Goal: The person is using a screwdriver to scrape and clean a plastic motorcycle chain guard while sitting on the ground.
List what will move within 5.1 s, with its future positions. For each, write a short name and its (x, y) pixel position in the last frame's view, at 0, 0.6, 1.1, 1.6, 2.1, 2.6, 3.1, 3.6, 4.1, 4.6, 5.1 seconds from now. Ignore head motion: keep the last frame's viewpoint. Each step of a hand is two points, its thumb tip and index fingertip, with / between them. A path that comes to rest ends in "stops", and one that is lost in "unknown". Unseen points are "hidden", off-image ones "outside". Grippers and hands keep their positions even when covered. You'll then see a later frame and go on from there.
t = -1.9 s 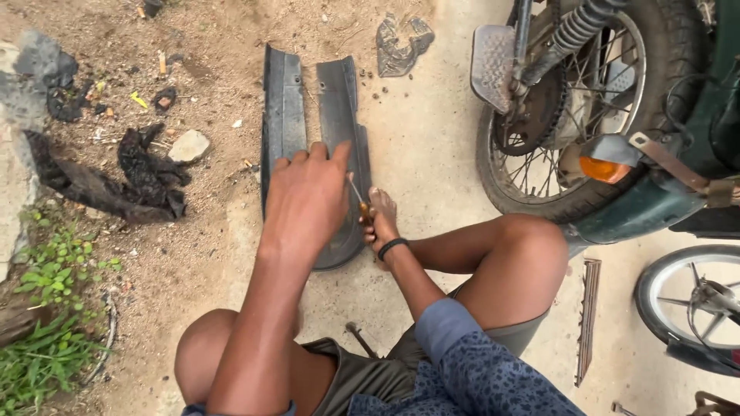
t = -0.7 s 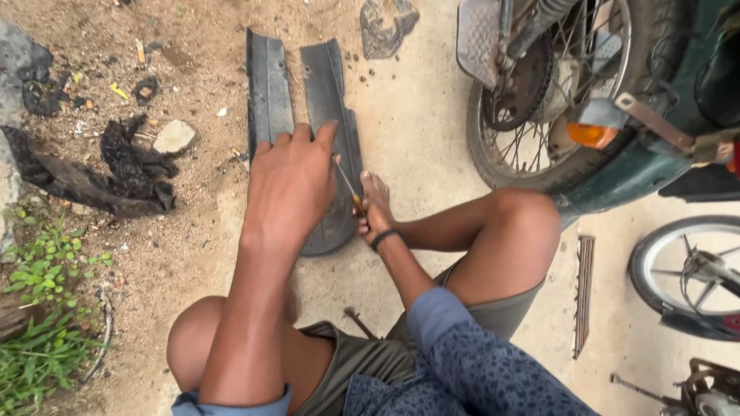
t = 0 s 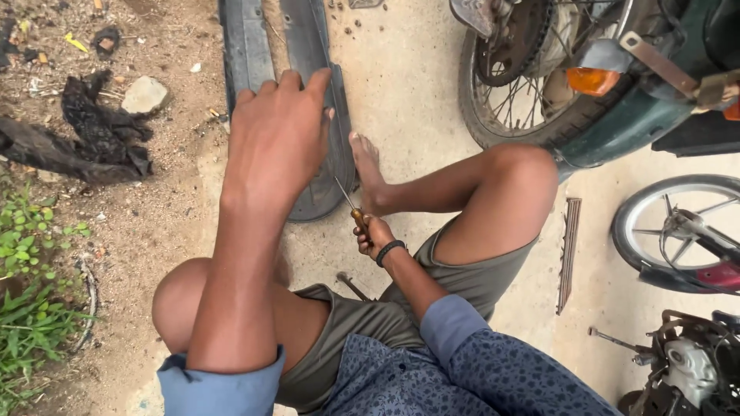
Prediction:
screwdriver with amber handle: (353, 208) (353, 204) (353, 197) (352, 197) (352, 207) (354, 206) (354, 194) (351, 194) (353, 200) (354, 199) (353, 185)
left hand: (321, 118)/(320, 73) (322, 119)/(319, 72) (321, 122)/(321, 74) (324, 121)/(323, 74) (323, 119)/(325, 72) (322, 122)/(325, 77) (327, 123)/(324, 82) (321, 125)/(320, 82) (314, 127)/(321, 82) (322, 131)/(319, 87) (319, 133)/(318, 95)
right hand: (367, 218)/(359, 221) (358, 208)/(355, 219) (357, 204)/(352, 213) (355, 204)/(351, 205) (355, 209)/(351, 211) (358, 209)/(353, 210) (359, 204)/(354, 213) (354, 199)/(352, 199) (356, 201)/(353, 200) (355, 202)/(353, 206) (356, 195)/(355, 204)

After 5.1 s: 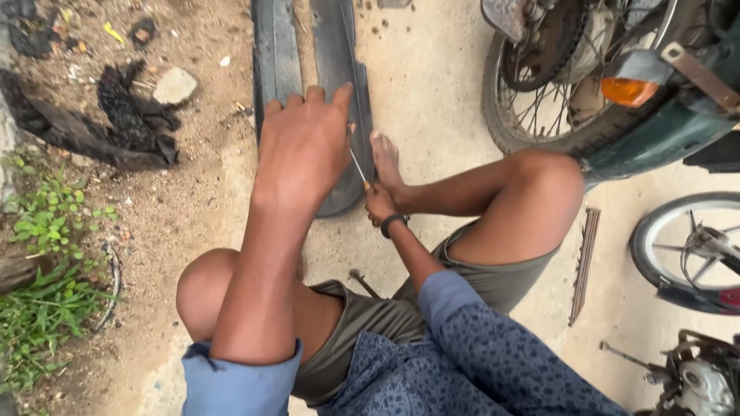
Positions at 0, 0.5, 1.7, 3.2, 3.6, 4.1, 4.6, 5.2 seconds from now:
screwdriver with amber handle: (365, 181) (371, 188) (371, 188) (372, 192) (371, 193) (376, 181) (375, 196) (371, 190)
left hand: (339, 128)/(340, 90) (338, 124)/(339, 83) (348, 127)/(348, 88) (355, 130)/(354, 86) stops

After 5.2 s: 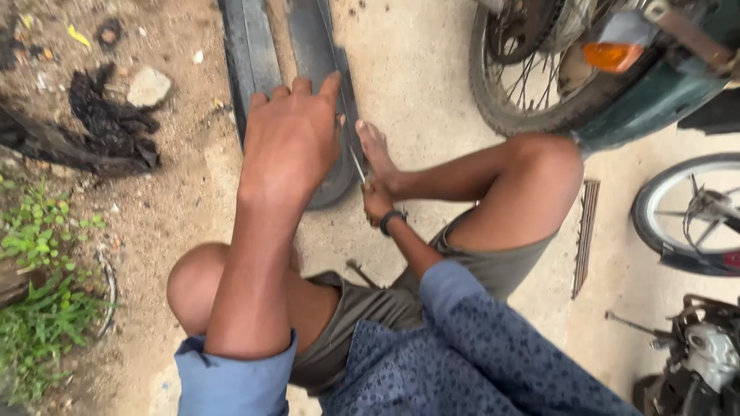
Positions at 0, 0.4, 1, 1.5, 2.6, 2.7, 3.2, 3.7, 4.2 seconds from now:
screwdriver with amber handle: (364, 181) (363, 181) (362, 183) (366, 196) (365, 170) (365, 171) (364, 169) (362, 143) (372, 155)
left hand: (331, 122)/(328, 75) (331, 119)/(329, 73) (329, 122)/(326, 74) (325, 121)/(328, 73) (324, 121)/(320, 75) (327, 121)/(321, 76) (324, 123)/(318, 77) (319, 127)/(318, 84) (318, 130)/(318, 87)
right hand: (366, 190)/(367, 203) (365, 192)/(364, 202) (367, 196)/(366, 198) (369, 196)/(367, 196) (366, 177)/(367, 168) (369, 177)/(371, 177) (371, 161)/(366, 131) (368, 154)/(361, 125) (372, 155)/(370, 139)

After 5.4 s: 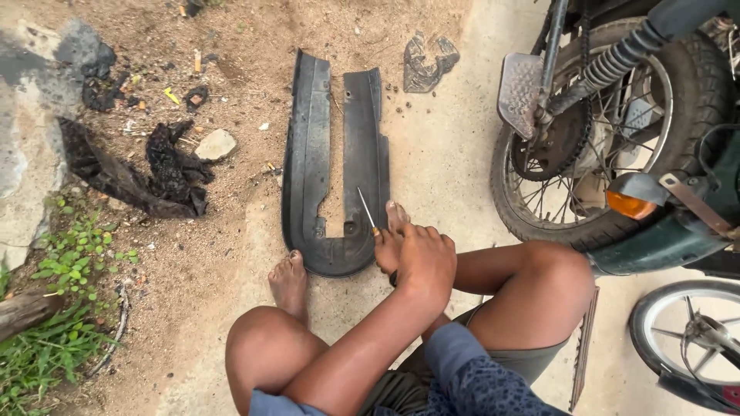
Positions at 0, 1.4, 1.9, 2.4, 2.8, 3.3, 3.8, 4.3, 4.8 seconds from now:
screwdriver with amber handle: (373, 226) (377, 142) (373, 147) (375, 145) (375, 140) (383, 144) (379, 142) (377, 151) (393, 181)
left hand: (431, 260)/(431, 238) (429, 255)/(429, 220) (428, 254)/(428, 220) (427, 255)/(428, 216) (427, 256)/(430, 219) (428, 263)/(429, 219) (427, 262)/(430, 220) (426, 268)/(427, 225) (429, 270)/(431, 235)
right hand: (390, 178)/(389, 180) (379, 154)/(377, 140) (375, 160)/(377, 144) (379, 150)/(379, 140) (379, 147)/(378, 137) (386, 155)/(387, 141) (381, 154)/(381, 141) (381, 162)/(381, 148) (394, 193)/(397, 180)

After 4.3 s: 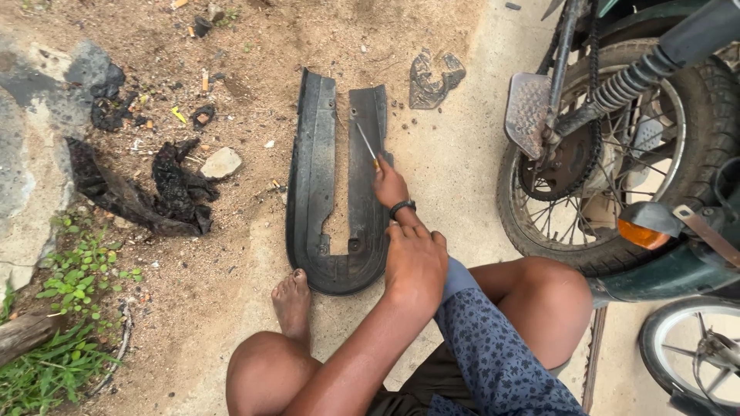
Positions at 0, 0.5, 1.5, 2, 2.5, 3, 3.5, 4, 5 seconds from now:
screwdriver with amber handle: (375, 158) (390, 188) (379, 114) (383, 176) (382, 167) (381, 143) (377, 113) (377, 110) (378, 173)
left hand: (421, 277)/(422, 233) (425, 279)/(427, 243) (404, 265)/(414, 221) (414, 287)/(423, 244) (424, 282)/(422, 244) (414, 282)/(417, 235) (409, 277)/(419, 227) (408, 288)/(414, 236) (416, 270)/(419, 226)
right hand: (379, 169)/(379, 155) (392, 200)/(394, 187) (383, 126)/(382, 115) (388, 189)/(385, 181) (385, 178)/(385, 164) (384, 151)/(385, 137) (382, 123)/(379, 112) (381, 124)/(378, 111) (383, 184)/(380, 170)

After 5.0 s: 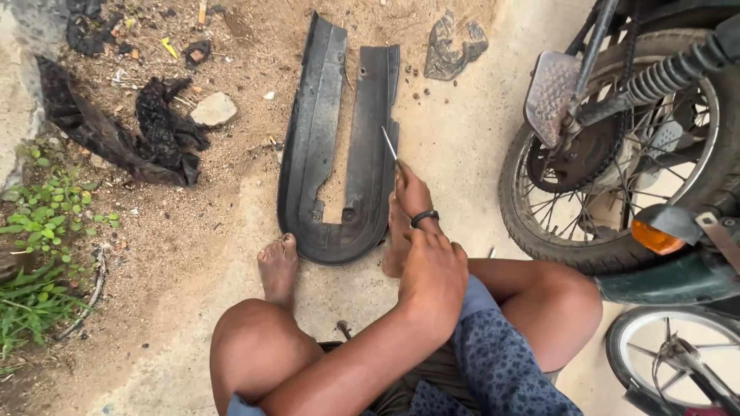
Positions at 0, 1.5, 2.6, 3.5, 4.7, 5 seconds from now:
screwdriver with amber handle: (397, 161) (482, 192) (507, 194) (513, 225) stops
left hand: (434, 284)/(444, 236) (310, 127)/(353, 63) (377, 173)/(379, 99) (370, 172)/(460, 110) (423, 189)/(457, 113) (444, 195)/(474, 134)
right hand: (400, 173)/(399, 158) (492, 222)/(496, 192) (517, 225)/(519, 193) (548, 245)/(502, 229) (553, 249)/(508, 229) (552, 249)/(504, 224)

